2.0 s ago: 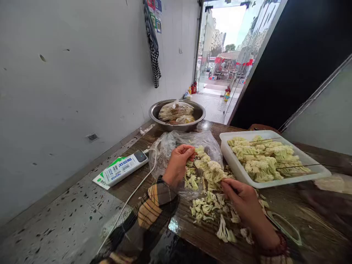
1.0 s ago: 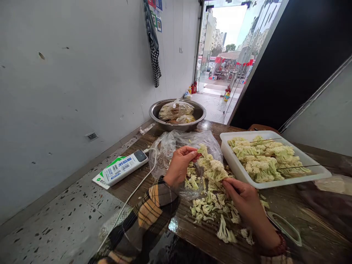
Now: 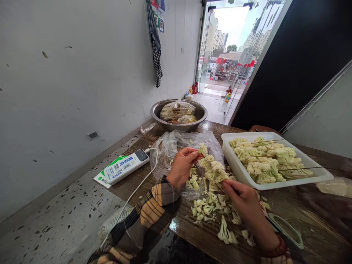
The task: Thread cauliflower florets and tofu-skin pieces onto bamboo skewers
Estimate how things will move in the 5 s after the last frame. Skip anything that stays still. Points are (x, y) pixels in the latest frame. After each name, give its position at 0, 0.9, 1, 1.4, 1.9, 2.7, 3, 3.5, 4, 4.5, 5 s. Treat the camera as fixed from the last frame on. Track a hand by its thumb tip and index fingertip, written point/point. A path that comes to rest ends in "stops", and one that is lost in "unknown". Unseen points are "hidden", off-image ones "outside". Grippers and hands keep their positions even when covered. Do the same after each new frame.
cauliflower skewer: (213, 166) (213, 167) (213, 167) (212, 166) (213, 167) (212, 167) (213, 167) (213, 166) (212, 165) (204, 163) (214, 161)
left hand: (200, 152)/(198, 153) (199, 151)/(197, 152) (199, 151)/(196, 151) (200, 151)/(196, 151) (200, 152)/(198, 152) (201, 153)/(200, 155) (201, 154)/(199, 155) (203, 154)/(200, 155) (202, 151)/(203, 155) (201, 150)/(200, 154) (210, 151)/(209, 153)
right hand: (224, 184)/(220, 186) (224, 184)/(220, 187) (224, 184)/(220, 186) (224, 184)/(220, 186) (224, 184)/(220, 187) (225, 184)/(221, 184) (225, 184)/(220, 184) (222, 183)/(218, 185) (224, 180)/(222, 189) (219, 183)/(213, 179) (223, 178)/(216, 177)

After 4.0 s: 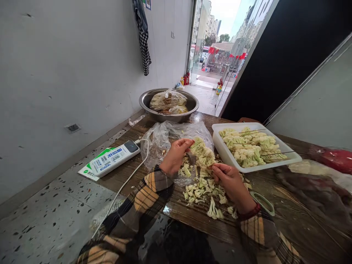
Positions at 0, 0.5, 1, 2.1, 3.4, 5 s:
cauliflower skewer: (202, 153) (196, 151) (205, 150) (196, 153) (207, 163) hidden
left hand: (194, 141)/(194, 144) (193, 140)/(192, 143) (201, 140)/(201, 142) (189, 137)/(192, 145) (179, 132)/(188, 139) (185, 131)/(192, 137)
right hand: (214, 166)/(211, 174) (209, 169)/(204, 166) (213, 165)/(206, 165) (204, 173)/(201, 175) (224, 178)/(219, 179) (237, 120)/(228, 115)

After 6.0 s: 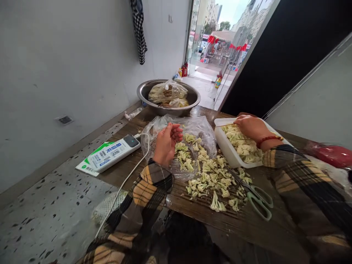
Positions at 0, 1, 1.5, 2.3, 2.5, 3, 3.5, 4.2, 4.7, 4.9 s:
cauliflower skewer: (237, 126) (246, 122) stops
green-handled scissors: (250, 191) (250, 191) (252, 189) (293, 216) (267, 212) (283, 213) (288, 216) stops
left hand: (172, 123)/(180, 127) (178, 123)/(185, 126) (207, 156)/(207, 153) (231, 213)/(230, 202) (222, 198)/(223, 186) (192, 187)/(195, 170) (193, 153)/(189, 132) (191, 142)/(191, 140) (188, 133)/(188, 131) (189, 145)/(186, 134)
right hand: (238, 124)/(236, 125) (309, 193)/(296, 182) (259, 198)/(252, 184) (297, 227)/(286, 211) (269, 216)/(260, 205) (289, 228)/(280, 215) (241, 220)/(246, 190) (222, 174)/(221, 161) (239, 189)/(242, 171) (230, 201)/(241, 171)

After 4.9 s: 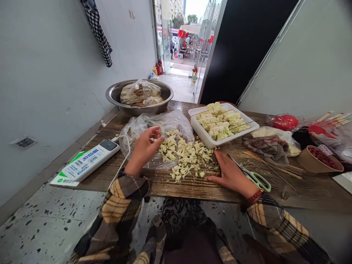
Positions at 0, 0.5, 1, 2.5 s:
white plastic tray of skewers: (222, 123) (222, 123) (223, 124) (234, 124)
pile of loose cauliflower pieces: (190, 158) (181, 157) (187, 160) (187, 160)
left hand: (164, 138)/(161, 129) (176, 172)/(175, 151) (178, 172)/(175, 152) (178, 179)/(176, 152)
right hand: (209, 178)/(214, 152) (197, 160)/(190, 148) (214, 143)/(215, 136) (196, 154)/(194, 143)

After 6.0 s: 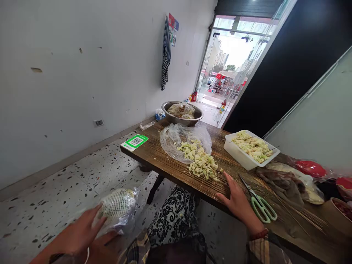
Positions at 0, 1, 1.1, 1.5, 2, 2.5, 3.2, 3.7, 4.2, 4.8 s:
green-handled scissors: (255, 197) (255, 197) (255, 197) (255, 197) (252, 191) (251, 191) (226, 162) (208, 157) (202, 155) (198, 159)
grey and red rag: (283, 184) (283, 184) (283, 184) (283, 184) (283, 184) (283, 184) (283, 184) (277, 172) hidden hidden
pile of loose cauliflower pieces: (203, 165) (208, 154) (209, 152) (201, 148) (199, 142) stops
right hand: (218, 191)/(223, 172) (219, 155)/(216, 153) (220, 153)/(218, 150) (209, 136)/(206, 133) (250, 191)/(248, 182) (262, 204)/(260, 191) (255, 178)/(254, 166) (285, 172)/(287, 171) unknown

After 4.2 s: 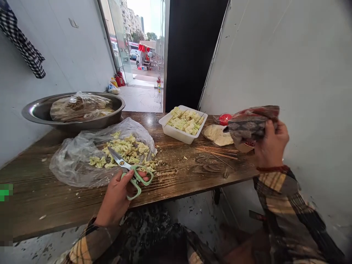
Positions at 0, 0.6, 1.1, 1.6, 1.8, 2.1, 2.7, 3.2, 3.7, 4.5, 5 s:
green-handled scissors: (131, 169) (125, 177) (130, 172) (120, 180) (115, 184) (117, 185) (119, 180) (119, 181) (122, 177) (127, 171) (130, 171)
bunch of bare bamboo skewers: (218, 153) (218, 153) (216, 152) (212, 154) (210, 154) (209, 152) (210, 152) (214, 147) (247, 132) (244, 148) (267, 168)
left hand: (139, 169)/(138, 171) (134, 176)/(134, 177) (138, 174)/(135, 177) (132, 178)/(135, 180) (130, 179)/(134, 181) (131, 179)/(134, 181) (134, 176)/(135, 177) (133, 176)/(135, 177) (135, 175)/(136, 177) (139, 173)/(136, 177) (141, 177)/(133, 180)

